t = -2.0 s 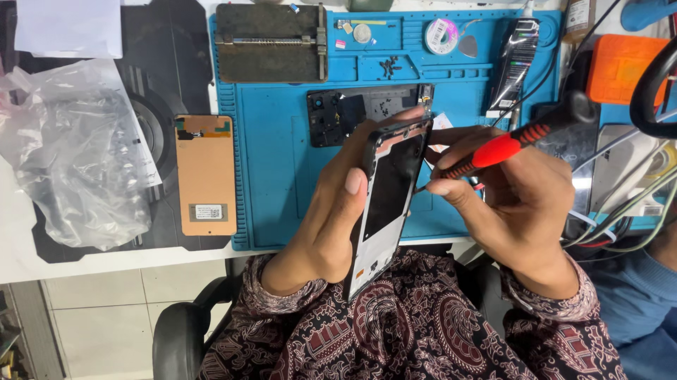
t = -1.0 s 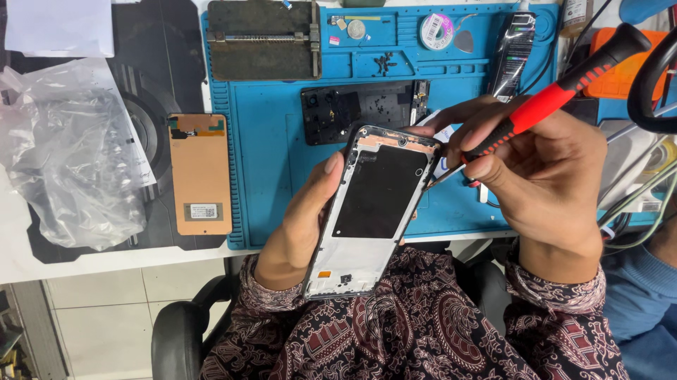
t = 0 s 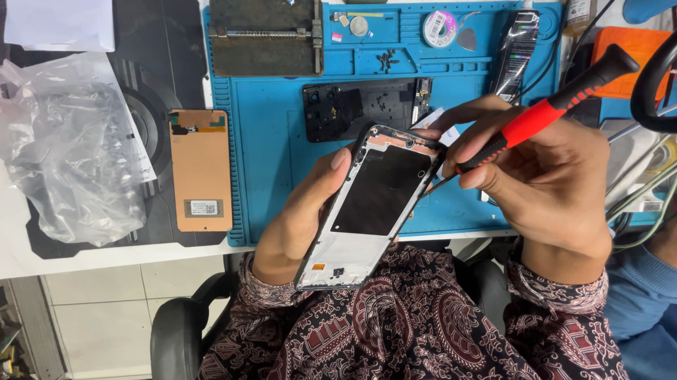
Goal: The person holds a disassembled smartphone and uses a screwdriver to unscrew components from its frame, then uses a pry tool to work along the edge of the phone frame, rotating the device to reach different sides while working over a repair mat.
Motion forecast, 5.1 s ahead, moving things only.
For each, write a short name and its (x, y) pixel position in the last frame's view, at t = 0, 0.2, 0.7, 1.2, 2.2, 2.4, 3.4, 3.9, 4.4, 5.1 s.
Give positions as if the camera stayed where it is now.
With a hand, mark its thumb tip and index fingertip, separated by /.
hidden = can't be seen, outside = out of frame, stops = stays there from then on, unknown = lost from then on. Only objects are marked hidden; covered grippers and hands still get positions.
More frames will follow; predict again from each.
disassembled smartphone frame: (368, 209) (368, 210) (368, 215) (370, 217) (372, 206) (372, 204) (382, 186) (381, 177) (382, 168) (395, 158)
red and black screwdriver: (529, 123) (529, 125) (539, 119) (530, 129) (483, 176) (484, 186) (451, 189) (462, 166) (457, 160) (451, 182)
left hand: (342, 152)/(393, 162) (344, 156)/(392, 163) (349, 158)/(404, 158) (350, 163)/(397, 156) (355, 147)/(395, 158) (351, 154)/(389, 164) (343, 129)/(389, 141) (347, 115)/(395, 79) (345, 115)/(409, 88) (357, 115)/(411, 117)
right hand: (461, 172)/(467, 156) (458, 176)/(466, 160) (466, 172)/(489, 127) (460, 178)/(481, 145) (437, 198)/(443, 167) (437, 203)/(449, 177) (436, 216)/(435, 193) (429, 203)/(434, 182) (433, 192)/(439, 168) (432, 206)/(434, 183)

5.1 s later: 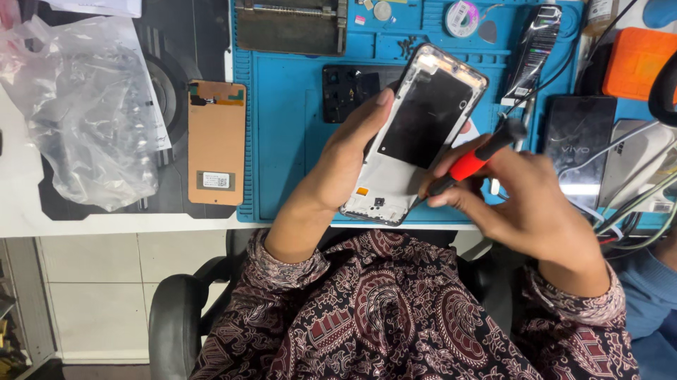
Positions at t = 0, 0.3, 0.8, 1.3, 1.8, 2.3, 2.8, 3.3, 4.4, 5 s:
red and black screwdriver: (465, 166) (452, 176) (496, 132) (489, 145) (498, 140) (490, 160) (496, 139) (470, 157) (519, 128) (520, 123)
left hand: (378, 94)/(430, 101) (379, 90)/(431, 97) (379, 94)/(413, 89) (382, 103)/(420, 94) (383, 105)/(422, 94) (383, 105)/(420, 94) (378, 99)/(424, 92) (376, 103)/(418, 84) (387, 106)/(423, 79) (386, 105)/(424, 77)
right hand: (445, 189)/(449, 166) (444, 189)/(443, 170) (451, 172)/(460, 149) (453, 180)/(468, 148) (457, 182)/(468, 150) (455, 185)/(473, 156) (451, 182)/(466, 151) (452, 183)/(470, 158) (463, 162)/(487, 128) (469, 158)/(487, 125)

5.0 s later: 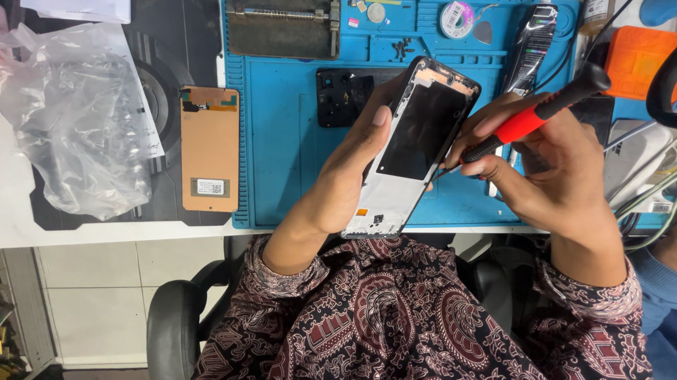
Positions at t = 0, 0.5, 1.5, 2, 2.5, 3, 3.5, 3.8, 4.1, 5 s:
disassembled smartphone frame: (407, 152) (408, 150) (409, 151) (406, 147) (399, 142) (392, 140) (392, 142) (395, 143) stops
red and black screwdriver: (518, 126) (523, 122) (492, 145) (471, 152) (473, 148) (469, 145) (445, 170) (466, 156) stops
left hand: (382, 109)/(421, 79) (383, 108)/(422, 76) (386, 112)/(422, 89) (379, 110)/(414, 82) (368, 99)/(407, 75) (359, 100)/(396, 71) (360, 102)/(398, 76) stops
right hand: (466, 162)/(484, 128) (469, 160)/(488, 128) (448, 180)/(454, 156) (436, 192)/(453, 163) (438, 183)/(451, 151) (427, 185)/(438, 152) (425, 197)/(438, 165) (432, 190)/(447, 156) (428, 194)/(451, 161) (425, 188)/(451, 156)

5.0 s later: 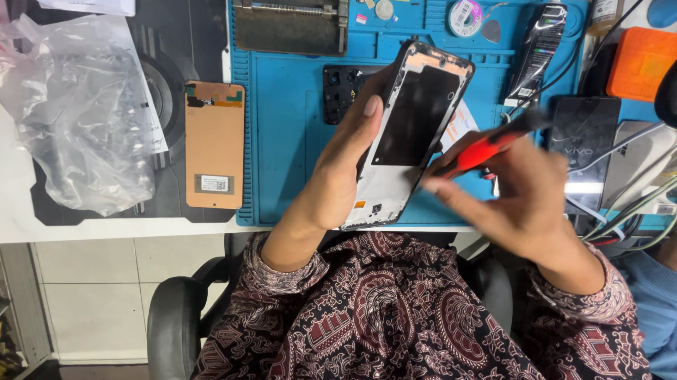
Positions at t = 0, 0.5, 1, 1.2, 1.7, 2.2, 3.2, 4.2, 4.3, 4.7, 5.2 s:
red and black screwdriver: (477, 154) (487, 157) (485, 158) (457, 176) (452, 179) (524, 148) (491, 159) (472, 166) (468, 168) (482, 164) (497, 155)
left hand: (371, 102)/(409, 75) (363, 97)/(403, 69) (369, 100)/(408, 73) (371, 101)/(407, 74) (376, 104)/(411, 74) (365, 101)/(407, 74) (361, 95)/(406, 73) (362, 104)/(404, 86) (364, 108)/(401, 87) (365, 107)/(406, 85) (378, 102)/(431, 94)
right hand: (431, 187)/(457, 155) (442, 192)/(459, 157) (432, 199)/(448, 172) (426, 203)/(442, 176) (432, 202)/(449, 170) (457, 176)/(482, 142) (447, 192)/(459, 163) (441, 192)/(444, 172) (440, 192)/(444, 174) (453, 188)/(454, 172) (458, 186)/(456, 175)

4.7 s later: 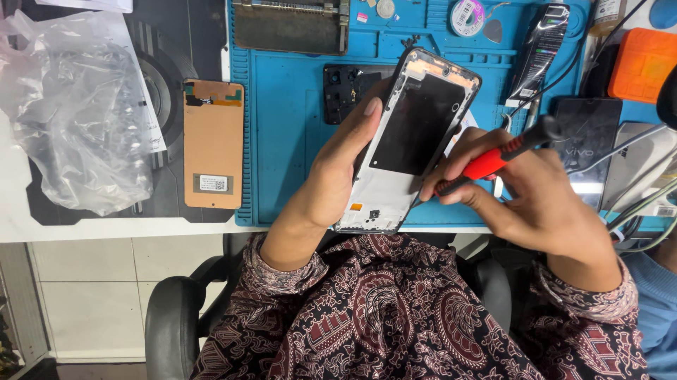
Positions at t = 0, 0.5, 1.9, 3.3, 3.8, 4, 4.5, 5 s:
disassembled smartphone frame: (403, 146) (406, 143) (409, 142) (420, 153) (420, 152) (422, 150) (421, 148) (415, 144)
red and black screwdriver: (483, 165) (499, 155) (499, 158) (480, 200) (492, 175) (503, 177) (497, 172) (510, 168)
left hand: (366, 106)/(407, 84) (379, 101)/(432, 94) (378, 99)/(432, 97) (384, 131)/(408, 69) (374, 149)/(373, 59) (371, 150)/(367, 66) (371, 152)/(354, 55) (361, 157)/(355, 55)
right hand: (454, 188)/(456, 172) (458, 187)/(457, 175) (455, 192)/(454, 180) (435, 219)/(453, 191) (440, 196)/(478, 171) (448, 194)/(488, 166) (443, 188)/(477, 163) (454, 181)/(485, 155)

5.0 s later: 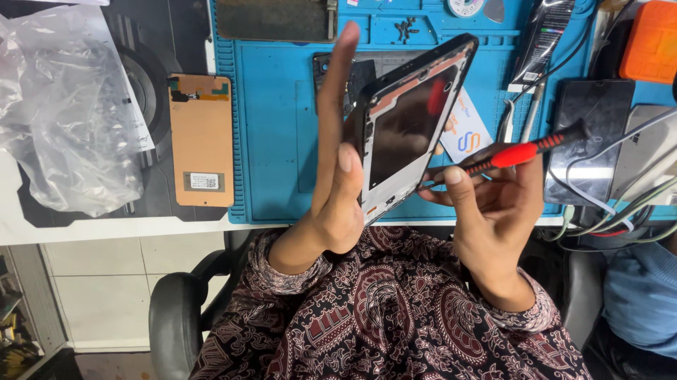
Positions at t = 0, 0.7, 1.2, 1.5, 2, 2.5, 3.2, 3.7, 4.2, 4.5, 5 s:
disassembled smartphone frame: (404, 135) (401, 134) (399, 128) (383, 125) (386, 129) (363, 124) (379, 122) (383, 126) (380, 123) (388, 124) (399, 124)
red and black screwdriver: (512, 156) (498, 170) (510, 195) (488, 214) (493, 146) (532, 191) (510, 179) (526, 183) (521, 180) (512, 179) (495, 174)
left hand: (343, 152)/(339, 40) (342, 136)/(365, 49) (336, 129)/(369, 56) (322, 132)/(358, 50) (313, 117)/(374, 58) (283, 99)/(392, 102) (306, 91)/(409, 94) (309, 89)/(411, 95) (303, 87)/(413, 97) (315, 88)/(415, 94) (329, 80)/(421, 98)
right hand: (452, 171)/(485, 143) (443, 182)/(480, 157) (455, 187)/(504, 170) (438, 196)/(478, 190) (450, 170)/(464, 147) (469, 193)/(492, 183) (453, 191)/(472, 177) (470, 179)/(491, 170) (459, 197)/(482, 181) (452, 197)/(475, 176) (443, 198)/(461, 178)

